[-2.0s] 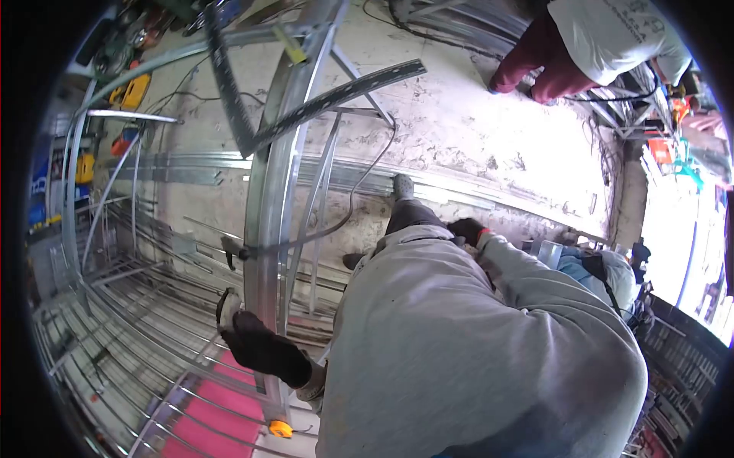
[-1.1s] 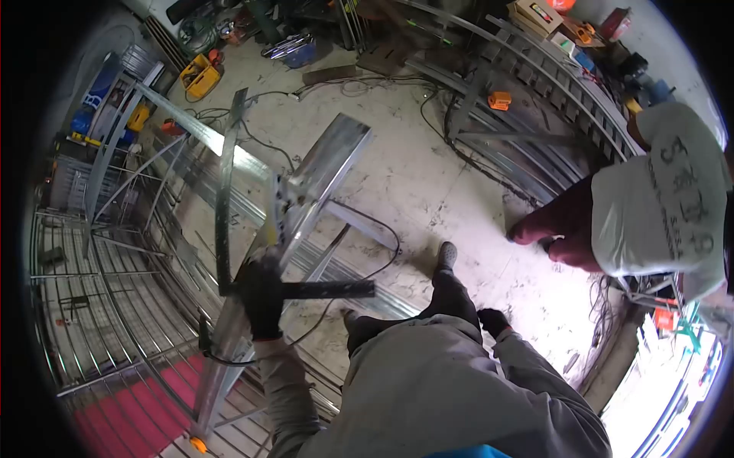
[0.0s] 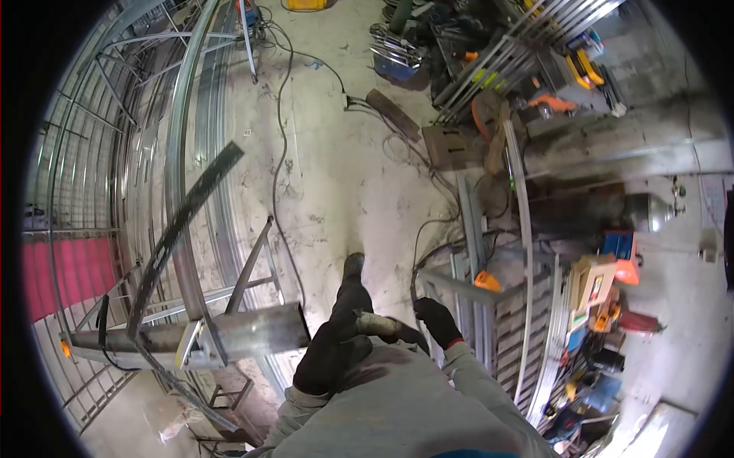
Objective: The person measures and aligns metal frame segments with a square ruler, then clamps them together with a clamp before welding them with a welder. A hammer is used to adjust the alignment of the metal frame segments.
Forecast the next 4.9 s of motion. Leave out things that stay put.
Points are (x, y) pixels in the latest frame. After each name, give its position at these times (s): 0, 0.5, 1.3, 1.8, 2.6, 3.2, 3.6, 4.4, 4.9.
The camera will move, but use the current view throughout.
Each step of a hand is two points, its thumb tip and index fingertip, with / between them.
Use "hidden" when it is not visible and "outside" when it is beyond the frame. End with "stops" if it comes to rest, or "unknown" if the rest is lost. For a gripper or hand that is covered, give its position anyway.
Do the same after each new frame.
left hand: (365, 344)/(385, 340) (389, 89)/(394, 85) outside outside outside outside stops
right hand: (420, 311)/(415, 304) (443, 109)/(431, 116) (406, 44)/(406, 48) (387, 6)/(386, 7) outside outside outside outside outside

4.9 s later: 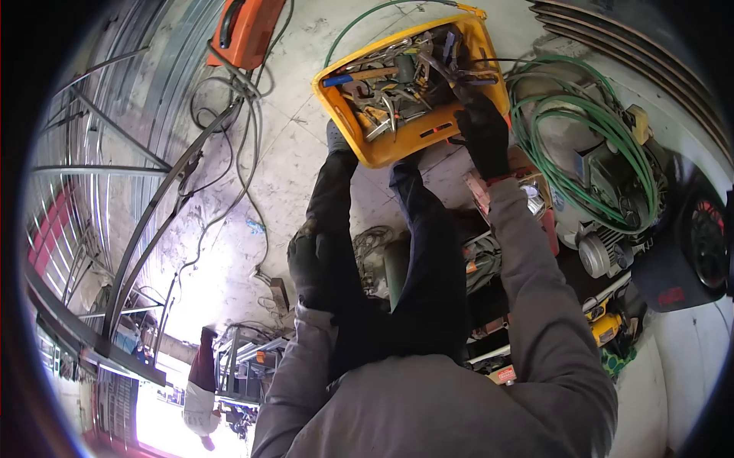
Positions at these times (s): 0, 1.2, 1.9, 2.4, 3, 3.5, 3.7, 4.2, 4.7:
claw hammer: (451, 80) (249, 346) (256, 405) (257, 392) (247, 379) (220, 394) (217, 396) (205, 396) (183, 389)
left hand: (322, 238)/(311, 226) (255, 352)/(264, 339) (256, 403)/(261, 400) (258, 393)/(262, 391) (247, 377)/(247, 378) (219, 395)/(220, 394) (217, 397)/(218, 397) (206, 396)/(206, 395) (185, 390)/(185, 389)
right hand: (458, 119)/(461, 103) (326, 427)/(307, 425) (243, 442)/(231, 441) (183, 427)/(180, 425) (179, 416)/(179, 415) (193, 417)/(195, 417) (193, 413)/(194, 412) (178, 406)/(178, 405) (163, 399)/(162, 398)

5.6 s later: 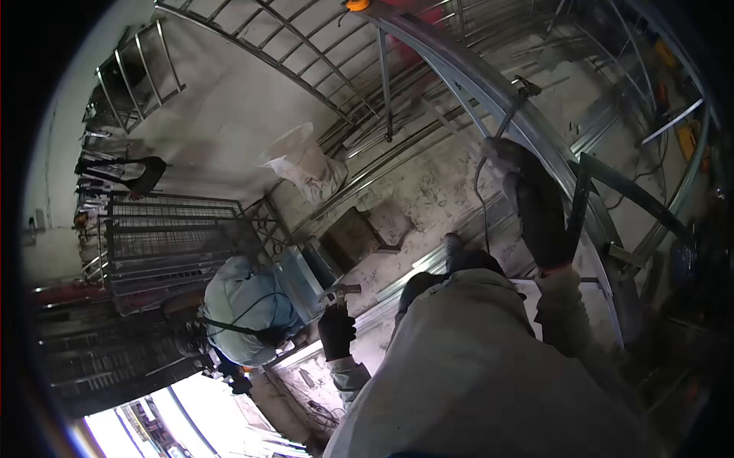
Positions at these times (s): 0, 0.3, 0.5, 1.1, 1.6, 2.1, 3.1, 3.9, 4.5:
claw hammer: (338, 295) (323, 224) (331, 168) outside (416, 5) (413, 11) (414, 10) outside (363, 18)
left hand: (339, 306)/(345, 310) (328, 243)/(326, 242) (330, 187)/(327, 185) outside (407, 0)/(416, 2) (403, 4)/(412, 6) (402, 5)/(414, 7) outside (361, 17)/(360, 24)
right hand: (512, 182)/(498, 153) (502, 82)/(499, 62) (500, 38)/(499, 29) outside outside stops

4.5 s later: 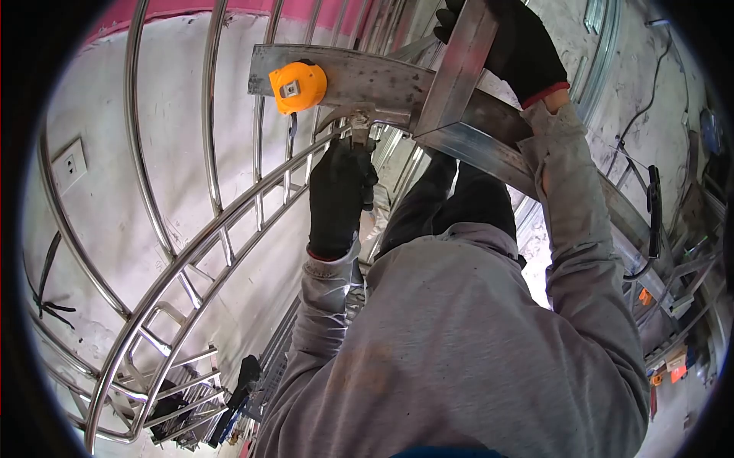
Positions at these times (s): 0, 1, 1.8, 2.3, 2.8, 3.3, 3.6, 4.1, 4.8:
black steel square ruler: (684, 276) (684, 276) (684, 276) (684, 276) (684, 276) (684, 276) (684, 276) (684, 276) (708, 279)
claw hammer: (359, 140) (376, 186) (336, 191) (709, 299) (690, 316) (686, 315) (674, 323) (680, 328) hidden
left hand: (358, 148)/(368, 160) (379, 198)/(381, 187) (352, 200)/(354, 165) (701, 327)/(720, 307) (661, 256)/(658, 235) (633, 154)/(619, 138) (618, 145)/(613, 133) (634, 169)/(623, 153) (437, 94)/(453, 103)
right hand: outside outside (588, 37)/(612, 29) (642, 334)/(668, 314) (670, 318)/(672, 320) (671, 317)/(676, 323) (670, 318)/(668, 321) (679, 322)/(680, 325) (697, 263)/(699, 263)

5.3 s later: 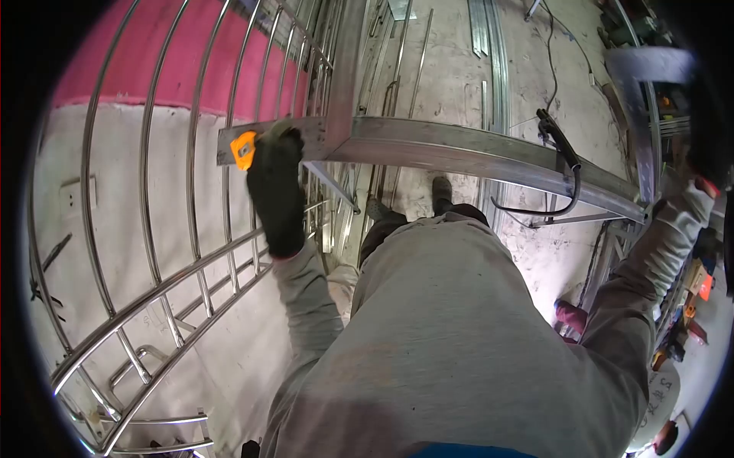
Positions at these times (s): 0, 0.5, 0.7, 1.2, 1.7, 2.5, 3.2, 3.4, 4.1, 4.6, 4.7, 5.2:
black steel square ruler: (637, 66) (389, 56) (390, 78) (372, 109) (373, 120) (372, 112) (372, 106) (372, 107) (375, 114) stops
left hand: (285, 144)/(292, 127) (317, 185)/(314, 171) (346, 187)/(351, 181) (353, 160)/(360, 178) (354, 151)/(364, 173) (361, 186)/(355, 172) (354, 154)/(361, 178) (353, 151)/(361, 173) (366, 175)/(359, 168) (355, 151)/(362, 171) stops

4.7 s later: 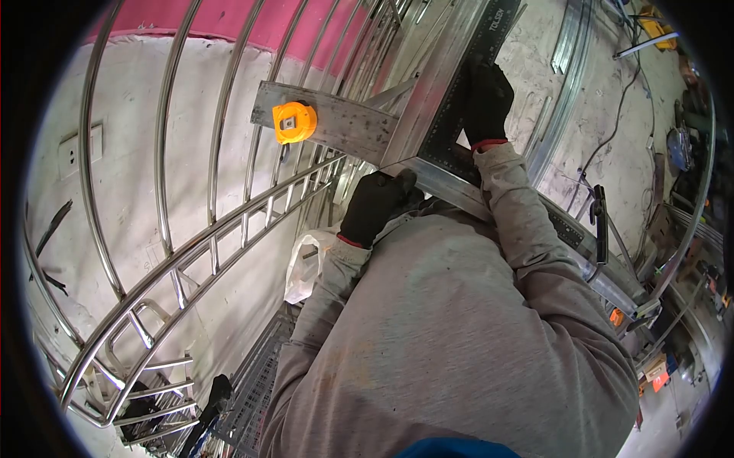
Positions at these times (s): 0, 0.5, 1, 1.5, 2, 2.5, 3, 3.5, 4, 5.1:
left hand: (415, 179)/(413, 192) (413, 176)/(413, 193) (415, 176)/(413, 194) (410, 172)/(411, 194) (427, 182)/(417, 194) (418, 184)/(407, 201) (513, 33)/outside (508, 35)/outside (513, 27)/outside unknown
right hand: (475, 67)/(467, 62) (469, 71)/(467, 57) (472, 69)/(467, 61) (472, 69)/(469, 60) (465, 75)/(466, 73) (476, 71)/(475, 70) (473, 65)/(468, 72) (473, 67)/(468, 73) (487, 182)/(497, 175) unknown

